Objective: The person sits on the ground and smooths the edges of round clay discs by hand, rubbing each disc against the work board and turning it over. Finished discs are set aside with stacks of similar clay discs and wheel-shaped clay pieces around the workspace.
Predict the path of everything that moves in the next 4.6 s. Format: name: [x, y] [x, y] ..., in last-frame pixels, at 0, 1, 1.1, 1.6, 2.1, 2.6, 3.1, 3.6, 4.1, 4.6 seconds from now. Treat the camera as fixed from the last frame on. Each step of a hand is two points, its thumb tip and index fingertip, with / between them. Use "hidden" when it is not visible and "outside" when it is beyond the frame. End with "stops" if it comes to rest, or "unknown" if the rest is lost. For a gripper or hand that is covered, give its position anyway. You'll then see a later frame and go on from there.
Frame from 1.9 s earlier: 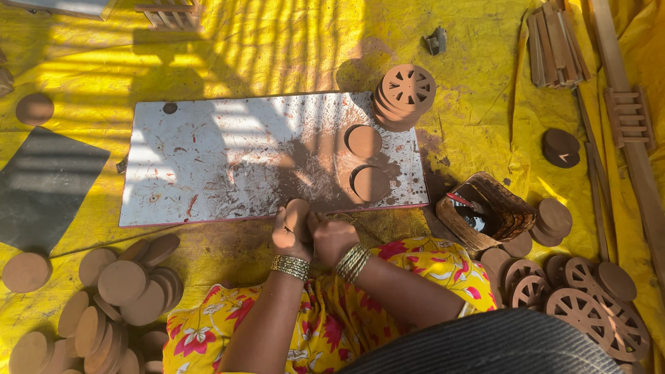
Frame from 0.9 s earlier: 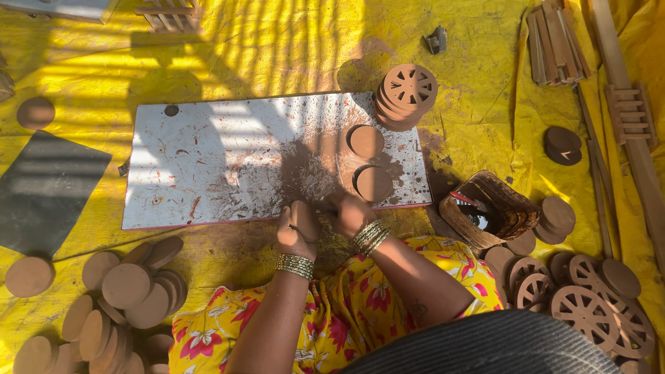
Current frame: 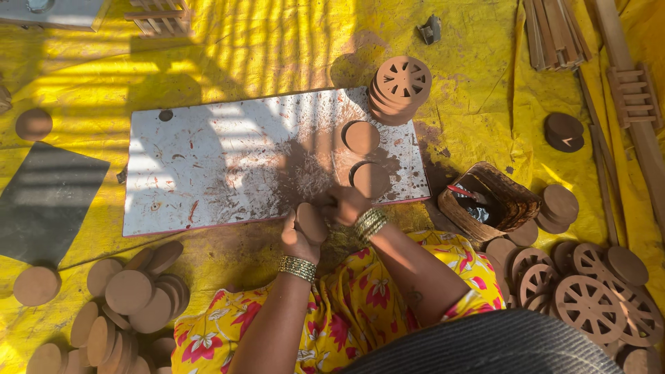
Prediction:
round brown clay disc: [311, 222] [308, 220] [311, 223] [306, 220] [309, 212] [301, 208] [208, 317] hidden hidden hidden
small piece of sandpaper: [325, 202] [312, 252] [331, 216] [332, 210] [342, 205] [330, 212] [339, 219] [339, 219] [339, 219] [342, 208]
left hand: [291, 209]/[304, 203] [292, 216]/[308, 209] [290, 214]/[305, 208] [280, 220]/[286, 212] [283, 204]/[297, 201] [268, 203]/[286, 203] [189, 345]/[208, 315] [197, 307]/[205, 293] [176, 332]/[177, 321] [343, 203]/[345, 195]
right hand: [324, 211]/[323, 200] [317, 241]/[309, 231] [326, 227]/[324, 214] [333, 218]/[336, 203] [333, 200]/[342, 198] [332, 234]/[314, 205] [228, 339]/[207, 326] [266, 338]/[249, 338] [370, 208]/[370, 189] [340, 227]/[345, 210]

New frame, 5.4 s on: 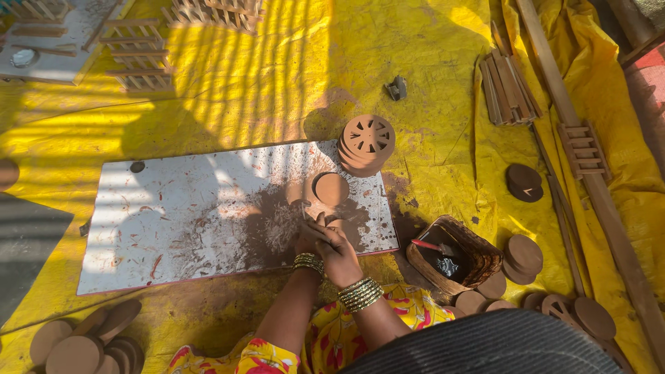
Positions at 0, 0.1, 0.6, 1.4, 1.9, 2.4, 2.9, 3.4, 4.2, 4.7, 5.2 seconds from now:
round brown clay disc: [326, 223] [325, 230] [322, 214] [268, 265] [285, 266] [287, 269] [283, 268] [278, 268] [279, 270] [283, 272] [289, 272]
small piece of sandpaper: [315, 231] [316, 233] [316, 231] [246, 303] [258, 297] [268, 297] [263, 299] [263, 306] [263, 305] [261, 298] [268, 296]
left hand: [329, 232]/[326, 219] [324, 233]/[321, 218] [328, 238]/[325, 219] [266, 249]/[274, 236] [276, 245]/[298, 238] [278, 251]/[300, 241] [271, 251]/[284, 239] [271, 247]/[290, 239] [274, 249]/[289, 243] [276, 251]/[287, 245] [285, 250]/[297, 242]
right hand: [319, 242]/[313, 227] [317, 240]/[310, 226] [315, 228]/[317, 217] [301, 295]/[283, 271] [315, 292]/[299, 263] [304, 286]/[288, 262] [306, 291]/[291, 265] [302, 304]/[290, 273] [306, 303]/[292, 272] [303, 295]/[294, 263] [305, 295]/[302, 281]

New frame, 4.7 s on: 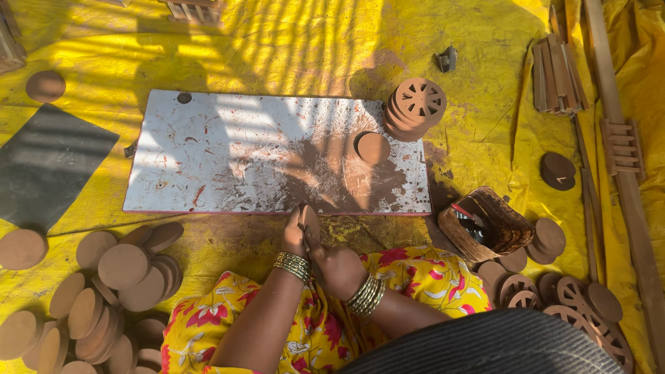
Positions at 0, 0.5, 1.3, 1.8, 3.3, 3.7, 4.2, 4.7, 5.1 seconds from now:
small piece of sandpaper: [306, 235] [313, 236] [307, 234] [300, 234] [327, 220] [315, 230] [323, 233] [331, 230] [314, 230]
left hand: [296, 207]/[307, 203] [305, 207]/[317, 202] [297, 208]/[308, 212] [289, 202]/[306, 207] [299, 212]/[320, 207] [293, 214]/[308, 211] [285, 216]/[302, 212] [282, 216]/[295, 214] [293, 210]/[299, 215]
right hand: [321, 250]/[317, 219] [324, 251]/[322, 237] [320, 247]/[319, 239] [317, 255]/[310, 232] [330, 218]/[326, 212] [327, 230]/[320, 222] [327, 233]/[327, 232] [337, 228]/[336, 220] [306, 248]/[313, 223]

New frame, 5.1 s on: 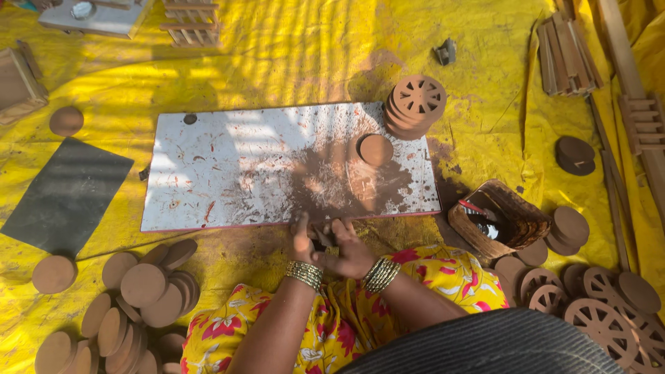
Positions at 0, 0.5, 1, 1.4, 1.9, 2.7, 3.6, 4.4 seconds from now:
round brown clay disc: [315, 235] [325, 233] [322, 226] [314, 223] [331, 231] [315, 221] [324, 220] [325, 219]
small piece of sandpaper: [326, 236] [331, 213] [335, 213] [321, 213] [339, 202] [327, 219] [340, 218] [336, 212]
left hand: [305, 216]/[311, 221] [318, 226]/[317, 217] [314, 221]/[315, 212] [308, 213]/[315, 204] [324, 222]/[320, 213] [307, 216]/[301, 212] [327, 220]/[316, 210] [332, 214]/[332, 208]
right hand: [319, 253]/[325, 228] [333, 220]/[329, 207] [338, 212]/[332, 201] [321, 229]/[330, 200] [340, 207]/[332, 192] [329, 224]/[332, 205] [337, 217]/[339, 204] [337, 220]/[334, 207]

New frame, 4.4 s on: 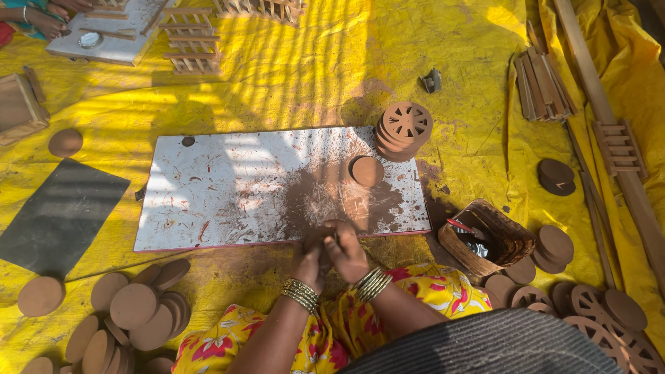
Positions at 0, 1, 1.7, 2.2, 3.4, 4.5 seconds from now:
round brown clay disc: [318, 240] [314, 240] [313, 242] [333, 258] [319, 243] [344, 253]
small piece of sandpaper: [329, 233] [327, 238] [325, 241] [341, 225] [328, 234] [348, 223]
left hand: [325, 235]/[325, 229] [315, 232]/[319, 228] [314, 232]/[309, 223] [316, 235]/[325, 227] [322, 238]/[321, 231] [342, 248]/[335, 234]
right hand: [330, 241]/[327, 228] [325, 245]/[323, 230] [322, 247]/[329, 227] [341, 236]/[336, 214] [329, 241]/[328, 226] [342, 229]/[335, 218]

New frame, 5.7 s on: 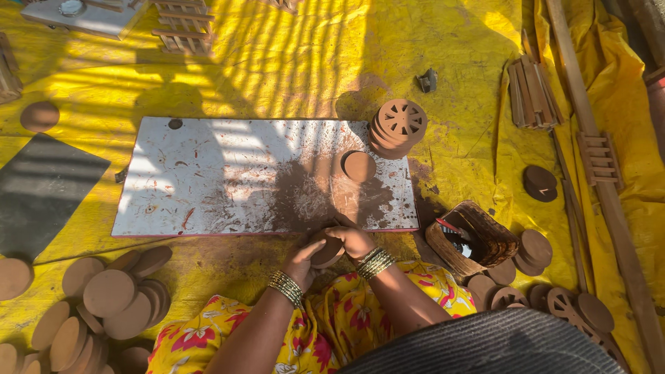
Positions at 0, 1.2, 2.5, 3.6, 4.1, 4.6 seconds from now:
round brown clay disc: [326, 250] [322, 243] [306, 236] [317, 237] [324, 250] [328, 274]
small piece of sandpaper: [326, 233] [329, 219] [322, 229] [328, 220] [323, 227] [325, 247]
left hand: [322, 240]/[323, 232] [321, 239]/[314, 229] [306, 238]/[300, 228] [325, 249]/[307, 222] [336, 277]/[309, 225] [327, 300]/[315, 229]
right hand: [327, 230]/[320, 220] [325, 227]/[320, 220] [316, 232]/[318, 215] [328, 223]/[323, 212] [319, 234]/[312, 217] [317, 250]/[303, 239]

